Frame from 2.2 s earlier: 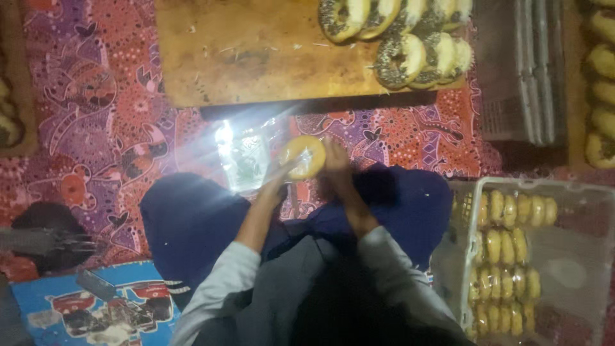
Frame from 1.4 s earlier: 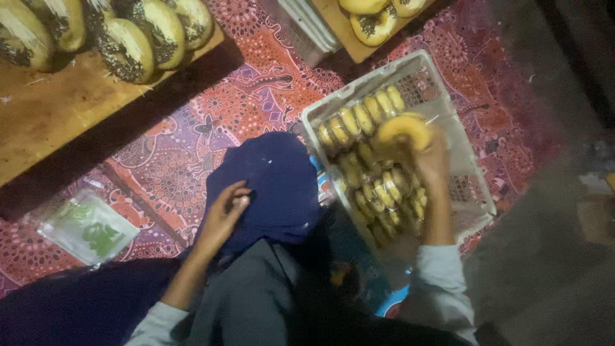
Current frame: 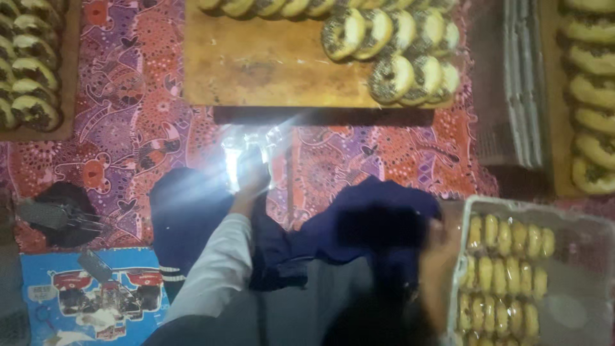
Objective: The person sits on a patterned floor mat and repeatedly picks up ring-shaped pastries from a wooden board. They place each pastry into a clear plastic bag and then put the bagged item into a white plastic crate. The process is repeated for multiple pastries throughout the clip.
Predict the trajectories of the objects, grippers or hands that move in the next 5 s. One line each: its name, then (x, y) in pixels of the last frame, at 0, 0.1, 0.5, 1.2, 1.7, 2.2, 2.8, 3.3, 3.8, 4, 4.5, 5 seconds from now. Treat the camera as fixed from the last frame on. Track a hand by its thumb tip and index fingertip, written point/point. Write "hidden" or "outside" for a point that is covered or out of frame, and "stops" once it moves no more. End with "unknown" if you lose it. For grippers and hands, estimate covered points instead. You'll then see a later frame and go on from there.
sprinkled ring pastry: (391, 79) (391, 79) (391, 79) (391, 79) (391, 79) (342, 89) (278, 102) (275, 122) (274, 105) (241, 137) (185, 219) (200, 213)
clear plastic bag with green logo: (248, 159) (248, 159) (249, 166) (284, 160) (323, 130) (263, 78) (247, 80) (251, 99) (267, 105) (233, 138) (178, 220) (194, 213)
left hand: (268, 166)/(266, 163) (263, 163)/(260, 157) (259, 174)/(254, 162) (281, 156)/(284, 145) (308, 155)/(306, 136) (246, 73)/(250, 67) (219, 81)/(232, 65) (245, 101)/(254, 82) (288, 155)/(288, 145) (261, 191)/(248, 163) (168, 209)/(169, 201) (172, 209)/(177, 203)
right hand: (432, 224)/(445, 215) (360, 185)/(361, 176) (276, 136)/(280, 135) (298, 160)/(296, 156) (311, 141)/(314, 113) (335, 72)/(362, 8) (275, 132)/(291, 84) (258, 140)/(284, 99) (271, 124)/(290, 92) (244, 158)/(249, 125) (171, 216)/(163, 208) (202, 167)/(195, 153)

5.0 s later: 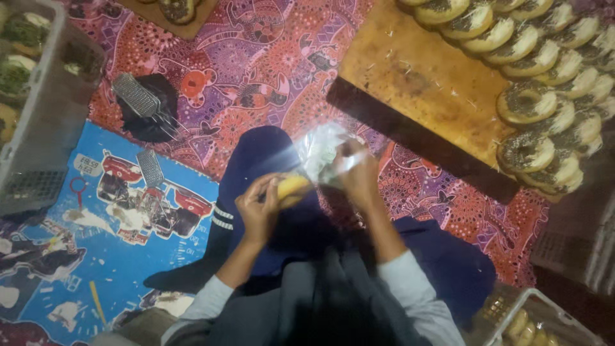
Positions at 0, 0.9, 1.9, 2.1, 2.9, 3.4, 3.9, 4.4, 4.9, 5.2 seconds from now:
sprinkled ring pastry: (291, 188) (285, 192) (375, 168) (376, 170) (380, 179) stops
clear plastic bag with green logo: (291, 188) (285, 194) (375, 168) (376, 170) (380, 179) stops
clear plastic bag with green logo: (325, 152) (325, 152) (325, 152) (325, 152) (380, 154) (420, 181) (423, 186) (451, 178) (462, 185) (484, 185)
left hand: (275, 175)/(279, 171) (255, 165)/(264, 157) (305, 137)/(301, 136) (301, 141)/(298, 139) (369, 143)/(367, 146) (417, 184)/(417, 170) (414, 174)/(419, 170) (427, 165)/(430, 160) (451, 175)/(459, 171) (476, 200)/(483, 192)
right hand: (325, 150)/(329, 134) (306, 179)/(295, 171) (383, 160)/(393, 156) (375, 157)/(384, 148) (409, 151)/(410, 146) (438, 166)/(444, 150) (441, 186)/(441, 175) (479, 197)/(474, 188) (478, 213)/(493, 197) (470, 203)/(479, 181)

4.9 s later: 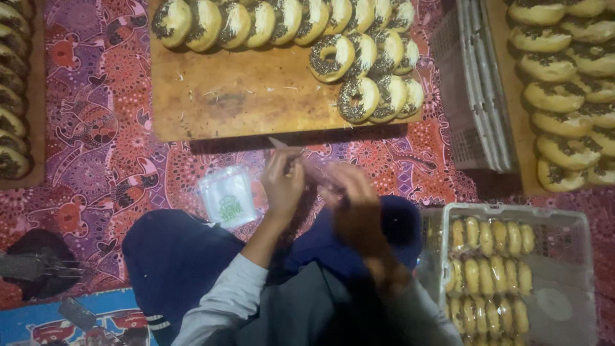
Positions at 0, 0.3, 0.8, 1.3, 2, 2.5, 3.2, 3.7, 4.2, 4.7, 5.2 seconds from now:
sprinkled ring pastry: (357, 99) (357, 99) (356, 99) (313, 153) (254, 153) (160, 272) (172, 275) (159, 272) (162, 265) (139, 241) (273, 194)
clear plastic bag with green logo: (306, 165) (325, 153) (294, 125) (267, 128) (247, 160) (145, 277) (158, 279) (145, 277) (155, 269) (134, 244) (270, 195)
left hand: (297, 161)/(298, 155) (323, 170)/(322, 161) (272, 113)/(271, 109) (245, 128)/(257, 113) (278, 197)/(276, 177) (148, 251)/(154, 243) (181, 255)/(176, 242) (168, 252)/(174, 243) (138, 266)/(139, 253) (148, 263)/(157, 269) (259, 202)/(257, 197)
right hand: (326, 181)/(328, 161) (325, 174)/(319, 152) (351, 132)/(371, 93) (308, 176)/(324, 138) (267, 167)/(272, 136) (181, 248)/(185, 239) (163, 241)/(148, 230) (163, 237)/(148, 220) (195, 251)/(185, 240) (194, 227)/(199, 231) (284, 196)/(283, 185)

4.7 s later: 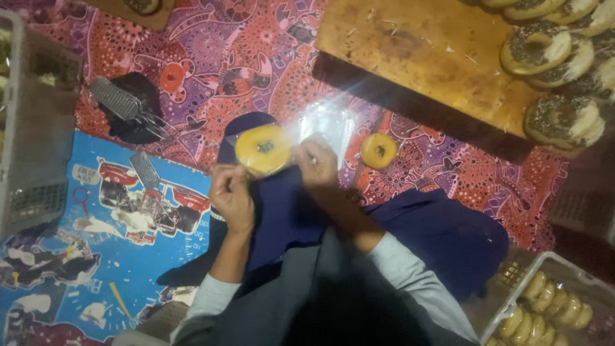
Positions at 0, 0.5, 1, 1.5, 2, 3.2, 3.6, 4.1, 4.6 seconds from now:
sprinkled ring pastry: (379, 151) (381, 155) (384, 159) (480, 244) hidden hidden hidden hidden hidden
sprinkled ring pastry: (263, 149) (372, 159) (369, 152) (475, 249) (537, 285) (531, 275) stops
clear plastic bag with green logo: (379, 151) (381, 155) (384, 159) (480, 244) hidden hidden hidden hidden hidden
clear plastic bag with green logo: (263, 151) (370, 160) (369, 152) (475, 249) (537, 285) (531, 275) stops
clear plastic bag with green logo: (325, 130) (325, 130) (325, 130) (325, 130) (331, 140) (493, 237) (470, 216) (439, 208) (454, 210)
left hand: (242, 170)/(245, 179) (349, 157)/(348, 151) (369, 158)/(367, 144) (385, 179)/(390, 150) (328, 135)/(327, 128) (461, 196)/(465, 187) (450, 180)/(456, 177) (433, 175)/(440, 167) (442, 175)/(449, 176)
right hand: (301, 157)/(302, 162) (370, 163)/(374, 151) (415, 148)/(404, 160) (514, 261)/(502, 244) (560, 278)/(594, 292) (462, 245)/(470, 231) (551, 339)/(559, 345) outside outside

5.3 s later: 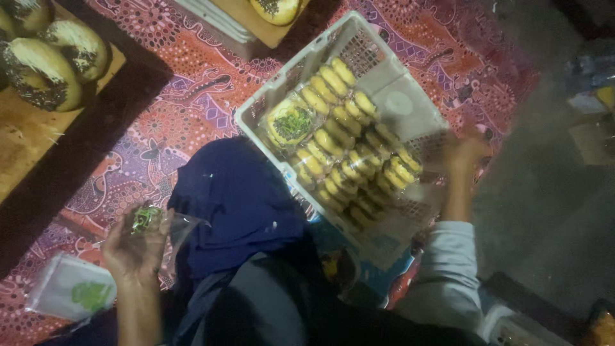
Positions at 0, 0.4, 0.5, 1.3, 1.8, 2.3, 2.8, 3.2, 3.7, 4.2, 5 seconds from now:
sprinkled ring pastry: (42, 75) (42, 75) (42, 75) (42, 75) (42, 75) (42, 75) (72, 99) (51, 219) outside outside outside
clear plastic bag with green logo: (157, 226) (152, 229) (151, 229) (142, 232) (137, 237) (97, 221) (20, 214) outside outside outside outside
left hand: (119, 218)/(129, 210) (116, 221)/(128, 213) (116, 222)/(126, 215) (108, 227)/(122, 218) (105, 233)/(117, 224) (68, 222)/(92, 203) outside/(26, 194) outside (13, 292)/outside outside outside
right hand: (457, 131)/(460, 123) (380, 142)/(392, 130) (370, 150)/(377, 136) (317, 186)/(314, 168) (320, 190)/(322, 168) (266, 199)/(267, 188) (123, 117)/(59, 59) (84, 230)/(67, 162) outside outside outside

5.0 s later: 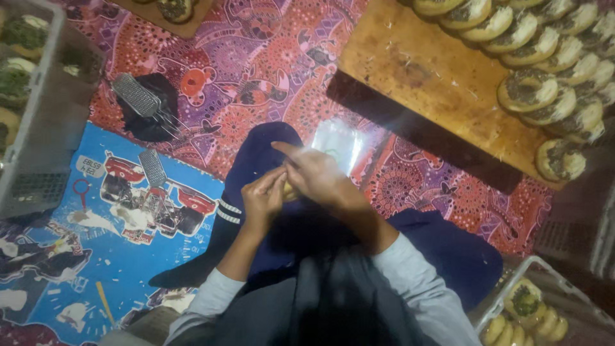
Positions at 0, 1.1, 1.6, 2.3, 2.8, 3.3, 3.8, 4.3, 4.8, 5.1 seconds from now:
sprinkled ring pastry: (289, 188) (296, 180) (381, 174) (382, 178) stops
sprinkled ring pastry: (527, 91) (527, 91) (527, 91) (527, 91) (527, 91) (489, 117) (417, 113) (393, 123) (283, 195) (283, 194)
clear plastic bag with green logo: (289, 188) (296, 180) (381, 174) (382, 178) stops
clear plastic bag with green logo: (336, 144) (336, 144) (336, 144) (369, 139) (421, 126) (389, 97) (423, 103) (397, 123) (284, 192) (283, 192)
left hand: (281, 172)/(283, 166) (273, 178)/(270, 189) (331, 161)/(329, 161) (360, 134)/(358, 118) (408, 114)/(408, 104) (370, 81)/(395, 85) (403, 113)/(421, 110) (394, 174)/(406, 152) (270, 176)/(273, 172) (276, 178)/(277, 172)
right hand: (289, 167)/(281, 143) (322, 173)/(319, 177) (390, 166)/(396, 164) (391, 152)/(397, 136) (434, 139)/(436, 123) (479, 126)/(513, 106) (413, 133)/(452, 113) (393, 145)/(416, 122) (291, 194)/(292, 180) (284, 173)/(281, 159)

